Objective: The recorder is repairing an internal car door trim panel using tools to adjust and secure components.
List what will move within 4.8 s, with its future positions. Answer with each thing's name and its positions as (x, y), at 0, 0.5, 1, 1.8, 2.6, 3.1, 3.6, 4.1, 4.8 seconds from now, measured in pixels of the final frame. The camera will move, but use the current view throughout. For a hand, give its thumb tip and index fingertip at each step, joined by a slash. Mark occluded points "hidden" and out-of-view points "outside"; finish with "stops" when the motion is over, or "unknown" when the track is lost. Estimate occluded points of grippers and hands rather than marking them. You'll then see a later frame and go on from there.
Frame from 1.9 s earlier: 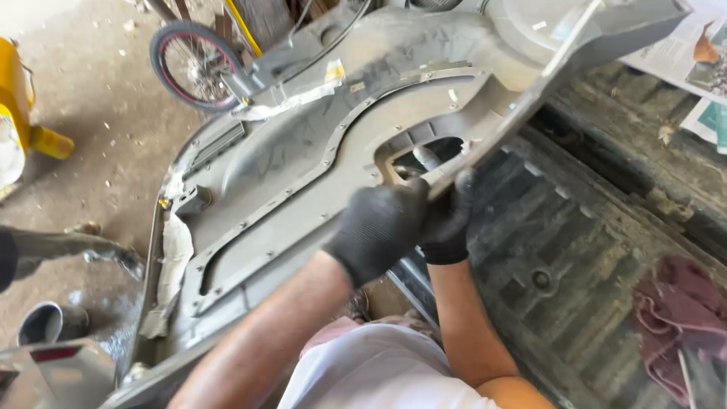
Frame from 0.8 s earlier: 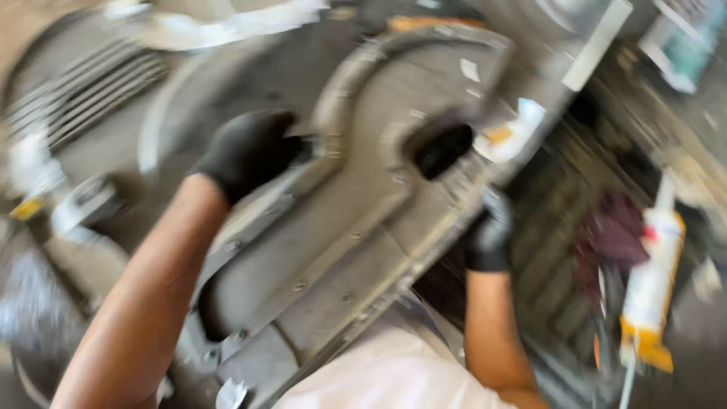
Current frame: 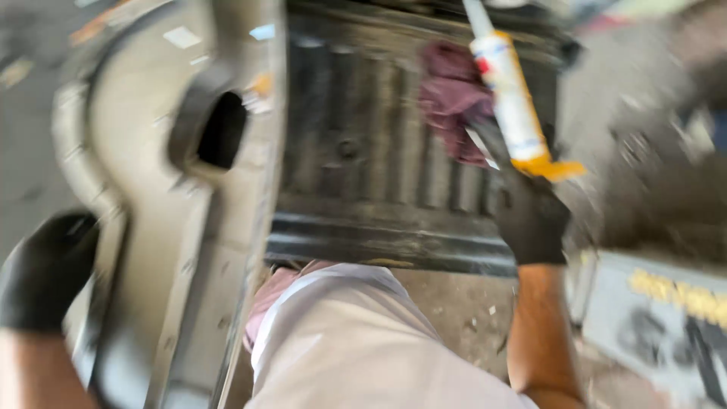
gray car door trim panel: (80, 170) (306, 266) stops
orange and black screwdriver: (491, 161) (623, 308) (618, 270) outside outside (264, 334) (279, 347) (278, 349) (273, 359)
left hand: (98, 230)/(94, 218) (251, 154)/(249, 136) (181, 271)/(185, 241) (189, 306)/(204, 278) (307, 291)/(336, 290) (300, 300)/(316, 297) (331, 293)/(341, 302) (336, 305)/(339, 306) (357, 183)/(356, 182)
right hand: (508, 186)/(512, 175) (621, 308)/(639, 314) (614, 261)/(627, 266) outside (336, 309)/(352, 312) (347, 322)/(360, 326) (308, 332)/(334, 317) (306, 335)/(325, 318) (306, 342)/(328, 327)

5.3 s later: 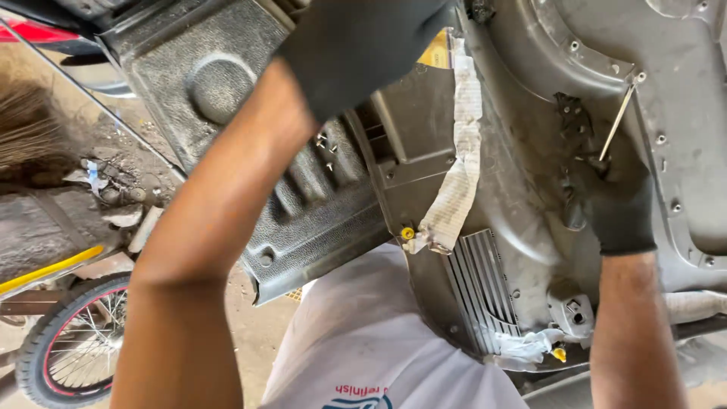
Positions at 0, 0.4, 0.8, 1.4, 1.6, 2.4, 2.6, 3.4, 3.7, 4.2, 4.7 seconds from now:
orange and black screwdriver: (599, 165) (610, 170) (616, 210) (622, 232) (566, 177) (626, 127) (610, 136) (580, 219) (570, 212) (557, 207) (558, 200)
small silver screw: (329, 167) (357, 159) (389, 150) (451, 133) (548, 146) (673, 89) (659, 99) (604, 101) (600, 102) (608, 109) (612, 97)
right hand: (573, 165)/(590, 133) (600, 176)/(628, 137) (605, 211)/(620, 186) (592, 217)/(607, 208) (552, 177)/(580, 159) (668, 94)/(647, 93) (654, 102)/(634, 102) (595, 236)/(618, 196) (589, 230)/(613, 192) (570, 218)/(588, 190) (571, 214)/(588, 192)

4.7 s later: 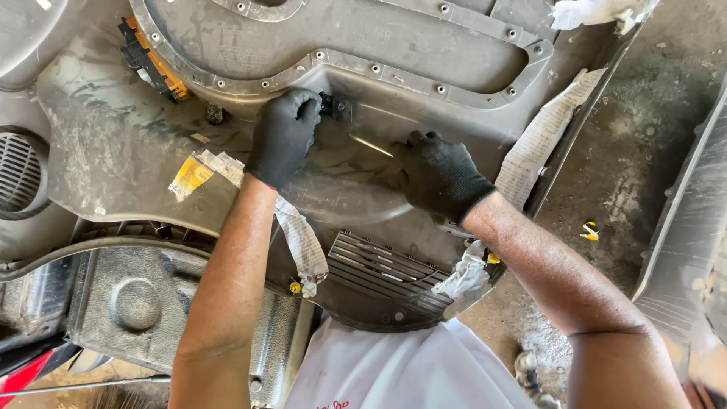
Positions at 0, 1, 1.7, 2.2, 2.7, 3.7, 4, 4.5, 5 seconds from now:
orange and black screwdriver: (402, 160) (408, 157) (408, 157) (402, 163) (399, 165) (417, 150) (394, 114) (354, 92) (349, 95)
small silver screw: (322, 109) (299, 101) (320, 113) (322, 109) (320, 110) (334, 110) (329, 107) stops
left hand: (319, 103)/(318, 102) (303, 109)/(303, 93) (319, 116)/(318, 107) (316, 111)/(313, 112) (316, 110)/(310, 111) (331, 107)/(330, 104) (326, 110)/(325, 108) stops
right hand: (399, 173)/(393, 149) (314, 99)/(312, 102) (348, 111)/(342, 110) (400, 170)/(400, 158) (401, 183)/(402, 164) (452, 160)/(450, 145) (407, 133)/(408, 101) (358, 105)/(337, 70) (348, 110)/(327, 73)

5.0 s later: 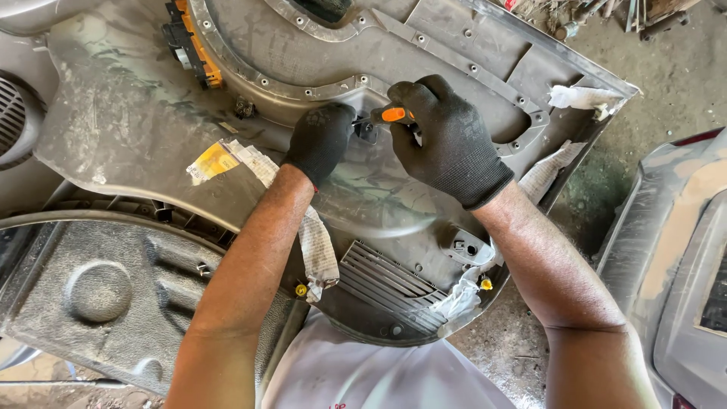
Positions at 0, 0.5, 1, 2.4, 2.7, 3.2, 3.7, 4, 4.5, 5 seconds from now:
orange and black screwdriver: (381, 116) (380, 119) (378, 118) (365, 96) (343, 93) (349, 97) (370, 102) (367, 105) (367, 106) (365, 115)
right hand: (402, 126)/(394, 90) (403, 129)/(392, 97) (400, 131)/(388, 96) (369, 97)/(369, 65) (354, 100)/(344, 67) (342, 101)/(343, 60) (356, 91)/(359, 59) (353, 97)/(354, 60) (351, 102)/(351, 62) (365, 118)/(357, 81)

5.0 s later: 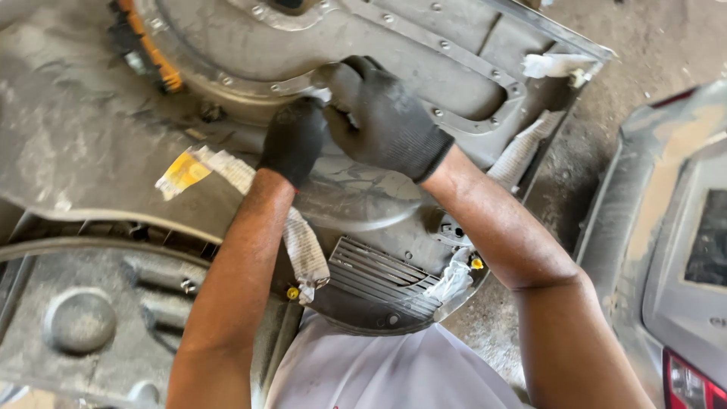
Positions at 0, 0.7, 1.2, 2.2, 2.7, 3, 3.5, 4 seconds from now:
orange and black screwdriver: (338, 105) (339, 95) (340, 89) (339, 89) (337, 94) (316, 81) (323, 76) (325, 74)
left hand: (320, 115)/(324, 108) (332, 115)/(329, 102) (315, 113)/(308, 110) (317, 111)/(311, 111) (304, 114)/(304, 115) (304, 114)/(304, 116) (297, 114)/(300, 114) (284, 134)/(281, 132)
right hand: (334, 110)/(321, 72) (339, 109)/(336, 71) (336, 96)/(331, 61) (339, 101)/(329, 70) (343, 102)/(339, 73) (301, 82)/(306, 44) (304, 68)/(312, 43) (303, 50)/(306, 13)

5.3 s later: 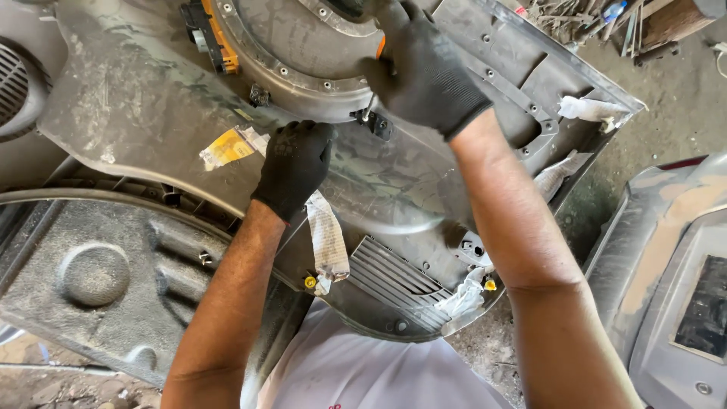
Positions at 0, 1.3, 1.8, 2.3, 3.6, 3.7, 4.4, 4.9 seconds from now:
orange and black screwdriver: (378, 70) (387, 73) (380, 75) (382, 80) (376, 73) (375, 73) (381, 74) (400, 58)
right hand: (370, 54)/(376, 6) (363, 60)/(378, 28) (370, 64)/(360, 31) (367, 62)/(368, 30) (373, 60)/(375, 26) (366, 69)/(363, 42) (351, 32)/(355, 52) (377, 33)/(377, 37)

